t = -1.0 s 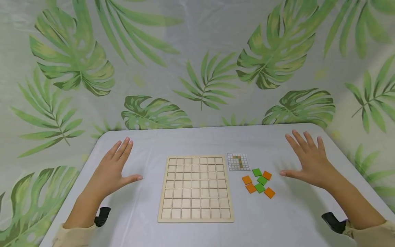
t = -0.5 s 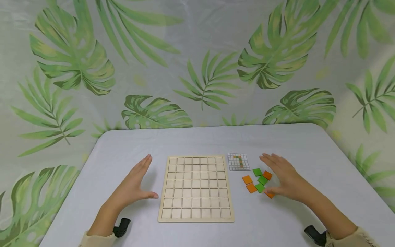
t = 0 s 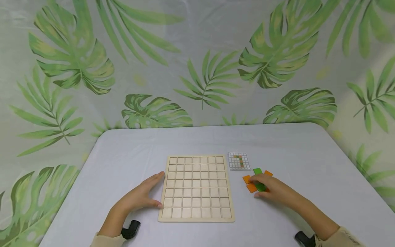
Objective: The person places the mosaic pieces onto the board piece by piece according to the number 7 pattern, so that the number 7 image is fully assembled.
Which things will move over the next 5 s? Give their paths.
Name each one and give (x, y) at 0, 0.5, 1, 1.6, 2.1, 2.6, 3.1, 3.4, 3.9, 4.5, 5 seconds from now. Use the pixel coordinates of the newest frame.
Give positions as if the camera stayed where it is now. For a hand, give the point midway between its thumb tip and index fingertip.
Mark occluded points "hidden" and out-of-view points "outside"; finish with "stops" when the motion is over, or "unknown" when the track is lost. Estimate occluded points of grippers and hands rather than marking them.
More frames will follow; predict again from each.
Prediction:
orange square tile: (252, 187) (252, 187) (248, 184) (210, 161) (191, 165) stops
right hand: (253, 187) (254, 188) (249, 184) (212, 161) (193, 165) (190, 167) (196, 163) (213, 161) (242, 170) (248, 178) (249, 175)

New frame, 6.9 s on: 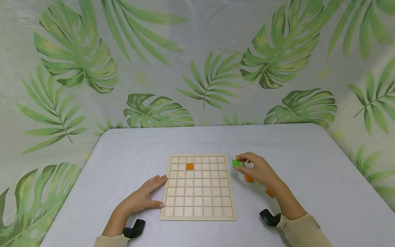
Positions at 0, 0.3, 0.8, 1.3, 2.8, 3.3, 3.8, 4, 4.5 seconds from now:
orange square tile: (249, 179) (249, 179) (249, 179) (249, 179) (249, 178) (234, 166) (209, 157) (206, 162) (206, 167)
green square tile: (237, 163) (216, 154) (198, 163) (198, 166) stops
right hand: (238, 164) (218, 155) (200, 162) (199, 166) (251, 178) (237, 166) (212, 157) (209, 162) (208, 166)

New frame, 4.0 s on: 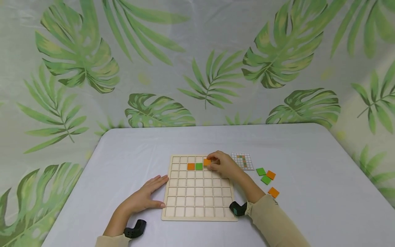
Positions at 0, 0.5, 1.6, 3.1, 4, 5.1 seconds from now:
green square tile: (260, 172) (260, 172) (260, 172) (224, 163) (207, 174) (207, 174)
right hand: (210, 162) (209, 166) (257, 166) (226, 163) (209, 175) (265, 182)

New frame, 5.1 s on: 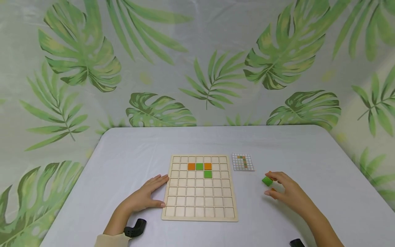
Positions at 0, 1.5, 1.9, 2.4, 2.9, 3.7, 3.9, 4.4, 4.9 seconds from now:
orange square tile: hidden (222, 181) (210, 183) stops
green square tile: (267, 181) (267, 181) (267, 181) (267, 181) (267, 181) (264, 179) (259, 177) (231, 177) (212, 189)
right hand: (266, 182) (226, 181) (214, 182) (218, 178) (254, 175) (266, 179) (261, 177) (234, 178) (214, 189)

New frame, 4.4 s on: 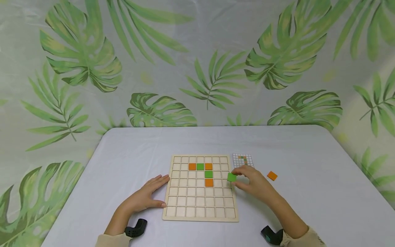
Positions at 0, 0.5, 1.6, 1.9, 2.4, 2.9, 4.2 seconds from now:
green square tile: (232, 177) (213, 190) (210, 191) stops
orange square tile: (272, 176) (272, 176) (272, 176) (272, 176) (272, 177) (254, 175) hidden
right hand: (234, 179) (215, 189) (247, 173) (268, 172) (275, 177) (257, 175) unknown

